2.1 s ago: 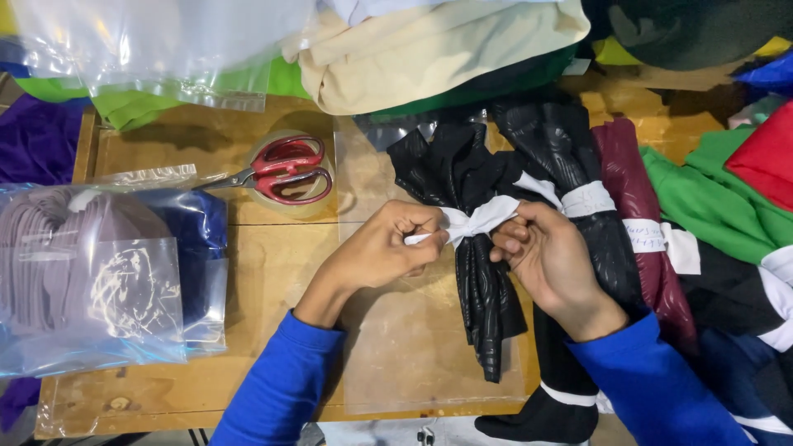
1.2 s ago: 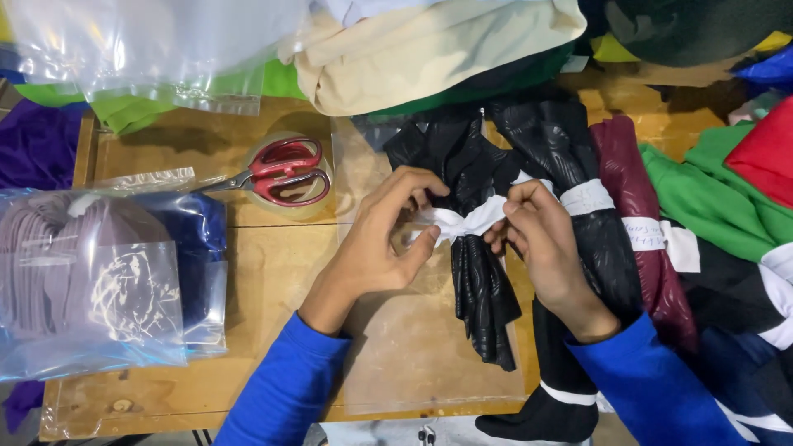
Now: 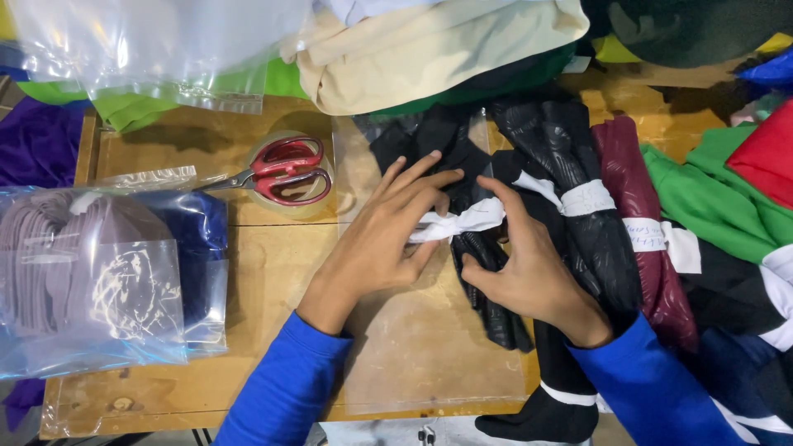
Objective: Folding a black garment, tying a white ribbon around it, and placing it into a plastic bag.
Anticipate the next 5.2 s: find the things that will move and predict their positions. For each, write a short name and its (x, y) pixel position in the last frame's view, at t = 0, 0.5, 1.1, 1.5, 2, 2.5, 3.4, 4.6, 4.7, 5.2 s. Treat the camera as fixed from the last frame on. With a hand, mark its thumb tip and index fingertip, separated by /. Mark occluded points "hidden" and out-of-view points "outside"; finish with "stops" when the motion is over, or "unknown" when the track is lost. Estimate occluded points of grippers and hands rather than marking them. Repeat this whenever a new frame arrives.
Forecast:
black garment tied with white ribbon: (468, 221) (463, 227) (477, 234) (487, 236) (488, 251) (461, 231) (489, 226) (632, 208) (632, 207) (625, 200)
clear plastic bag: (428, 285) (428, 285) (428, 285) (428, 285) (428, 285) (428, 285) (428, 285) (435, 258) (434, 258) (430, 242)
left hand: (448, 238)/(444, 219) (420, 239)/(447, 188) (475, 256)/(473, 181) (495, 273)/(483, 228) (489, 311)/(489, 212) (472, 246)/(465, 191) (452, 256)/(457, 178) (485, 405)/(537, 304) (487, 418)/(538, 303) (461, 331)/(473, 341)
right hand: (466, 263)/(478, 175) (487, 247)/(493, 183) (526, 208)/(511, 179) (551, 221)/(535, 196) (573, 250)/(526, 194) (507, 240)/(505, 172) (459, 271)/(525, 170) (623, 233)/(612, 177) (624, 231)/(607, 174) (624, 227)/(614, 161)

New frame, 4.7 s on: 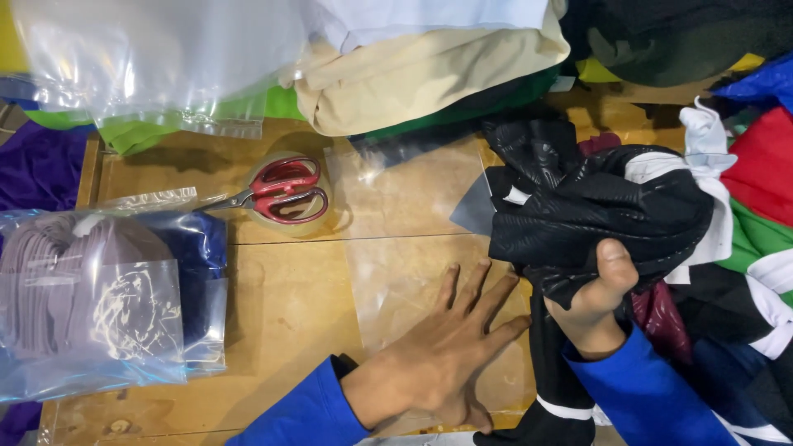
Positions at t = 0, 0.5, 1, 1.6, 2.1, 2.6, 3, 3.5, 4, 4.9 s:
black garment tied with white ribbon: (613, 221) (606, 214) (590, 217) (569, 211) (587, 212) (494, 252) (489, 270) (517, 209) (642, 289) (482, 342)
clear plastic bag: (428, 273) (423, 257) (385, 273) (282, 286) (287, 207) (420, 233) (419, 281) (466, 233) (431, 221) (417, 227)
left hand: (484, 432)/(529, 315) (454, 345)/(466, 354) (367, 259)/(398, 235) (159, 224)/(191, 204) (201, 233)/(123, 227) (349, 235)/(365, 238) (372, 293)/(364, 292) (445, 258)/(418, 256) (403, 220)/(369, 212) (447, 245)/(438, 239)
right hand: (607, 243)/(589, 189) (606, 239)/(595, 177) (586, 230)/(585, 178) (563, 222)/(575, 167) (571, 241)/(540, 188) (577, 253)/(516, 208) (562, 237)/(527, 195) (555, 235)/(540, 193) (535, 248)/(521, 199) (470, 304)/(463, 257)

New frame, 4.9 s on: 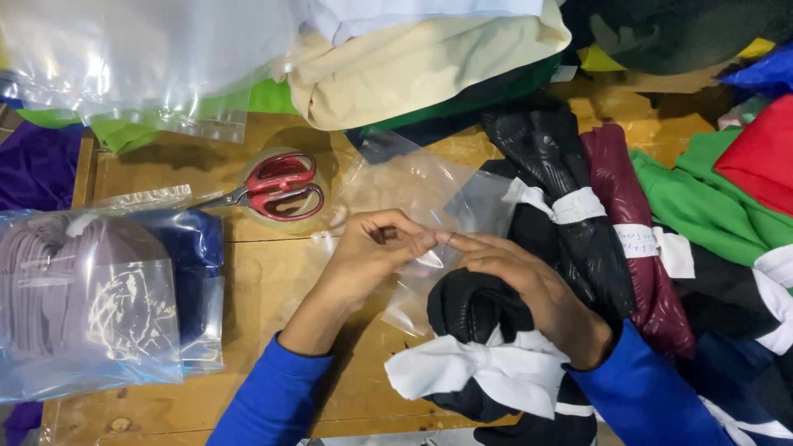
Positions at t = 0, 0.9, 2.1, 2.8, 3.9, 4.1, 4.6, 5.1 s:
black garment tied with white ribbon: (481, 341) (484, 341) (470, 359) (472, 364) (478, 344) (465, 306) (482, 297) (516, 299)
clear plastic bag: (415, 223) (415, 218) (411, 222) (417, 221) (421, 207) (425, 205) (428, 194) (429, 195)
left hand: (446, 241)/(438, 235) (457, 259)/(455, 247) (443, 254)/(428, 263) (438, 236)/(428, 253) (451, 247)/(436, 254) (451, 242)/(435, 250) (448, 235)/(435, 238) (453, 245)/(454, 229)
right hand: (469, 302)/(462, 254) (475, 298)/(477, 259) (483, 326)/(457, 293) (487, 320)/(469, 296) (484, 298)/(480, 271) (479, 390)/(480, 240) (487, 365)/(499, 225) (550, 360)/(545, 263)

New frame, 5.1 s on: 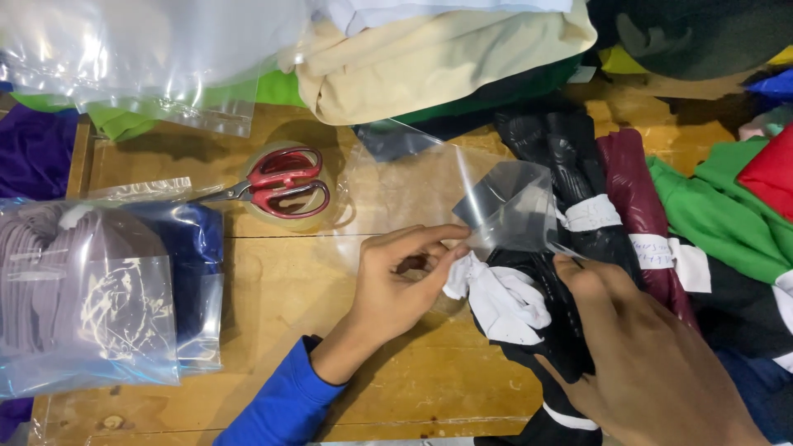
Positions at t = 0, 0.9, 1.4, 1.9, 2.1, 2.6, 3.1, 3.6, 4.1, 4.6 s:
black garment tied with white ribbon: (527, 307) (521, 257) (548, 235) (607, 233) (572, 243) (534, 267) (535, 276) (545, 283) (552, 261) (593, 276)
clear plastic bag: (444, 198) (426, 204) (413, 197) (444, 205) (424, 205) (365, 211) (334, 207) (340, 207) (324, 223) (342, 231)
left hand: (467, 252)/(469, 235) (487, 276)/(490, 269) (435, 255)/(436, 229) (347, 208)/(309, 157) (329, 212)/(309, 144) (287, 177)/(282, 133) (507, 306)/(493, 236) (463, 310)/(471, 242) (443, 267)/(448, 259) (440, 285)/(449, 251)
right hand: (560, 372)/(559, 272) (568, 292)/(537, 214) (529, 265)/(590, 190) (577, 272)/(643, 191) (552, 286)/(609, 197) (535, 311)/(540, 226) (526, 320)/(532, 240) (540, 322)/(532, 247) (549, 303)/(577, 222) (566, 346)/(554, 249)

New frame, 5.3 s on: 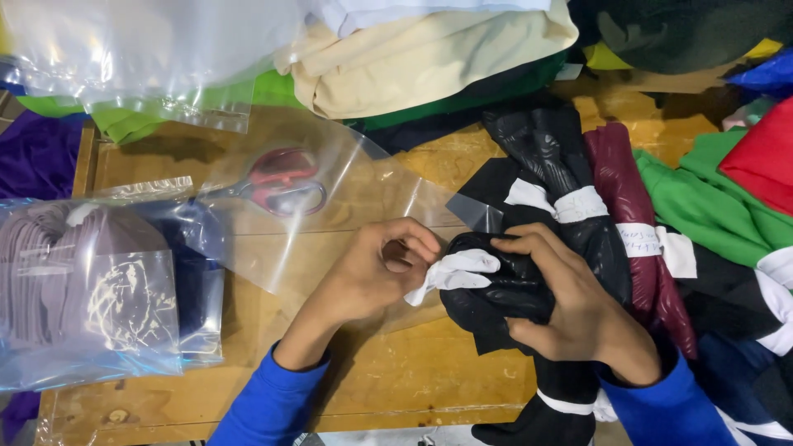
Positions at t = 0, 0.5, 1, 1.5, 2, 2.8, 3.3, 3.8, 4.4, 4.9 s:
black garment tied with white ribbon: (498, 285) (504, 275) (506, 283) (501, 272) (509, 253) (520, 247) (518, 241) (503, 235) (486, 237) (484, 236)
clear plastic bag: (335, 223) (334, 226) (334, 224) (353, 216) (370, 200) (417, 184) (425, 173) (431, 183) (437, 201) (441, 199)
left hand: (425, 271)/(440, 258) (403, 268)/(424, 267) (432, 261)/(427, 223) (452, 255)/(455, 254) (466, 277)/(468, 286) (408, 293)/(415, 284) (425, 250)/(440, 205) (497, 298)/(484, 239) (476, 275)/(491, 289) (494, 295)/(508, 276)
right hand: (514, 324)/(496, 247) (519, 306)/(510, 239) (522, 316)/(511, 251) (501, 302)/(493, 242) (508, 275)/(508, 258) (528, 259)/(546, 245) (548, 266)/(550, 237) (528, 260)/(531, 228) (487, 271)/(504, 218) (482, 274)/(531, 227)

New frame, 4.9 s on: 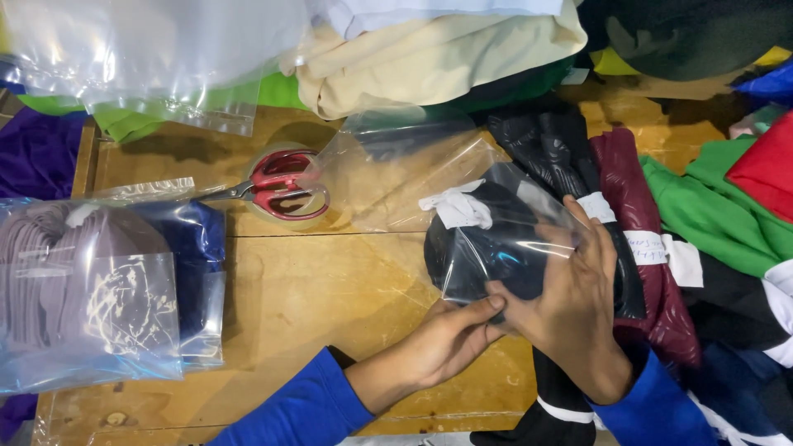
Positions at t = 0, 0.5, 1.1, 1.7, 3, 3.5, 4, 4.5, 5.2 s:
black garment tied with white ribbon: (489, 242) (487, 240) (481, 234) (476, 230) (427, 218) (423, 212) (417, 212) (424, 216) (408, 207)
clear plastic bag: (446, 204) (444, 204) (440, 205) (443, 201) (459, 232) (465, 246) (466, 243) (468, 237) (462, 234)
left hand: (499, 302)/(513, 283) (504, 309)/(523, 293) (498, 304)/(518, 294) (493, 295)/(512, 302) (525, 364)/(569, 405) (519, 395)/(549, 403) (531, 421)/(572, 399) (579, 349)/(596, 276) (580, 380)/(594, 322)
right hand: (487, 280)/(537, 234) (490, 279)/(537, 237) (504, 305)/(553, 265) (487, 294)/(479, 233) (461, 263)/(436, 209) (426, 259)/(429, 209) (421, 248)/(430, 207) (426, 261)/(440, 184) (415, 258)/(405, 207)

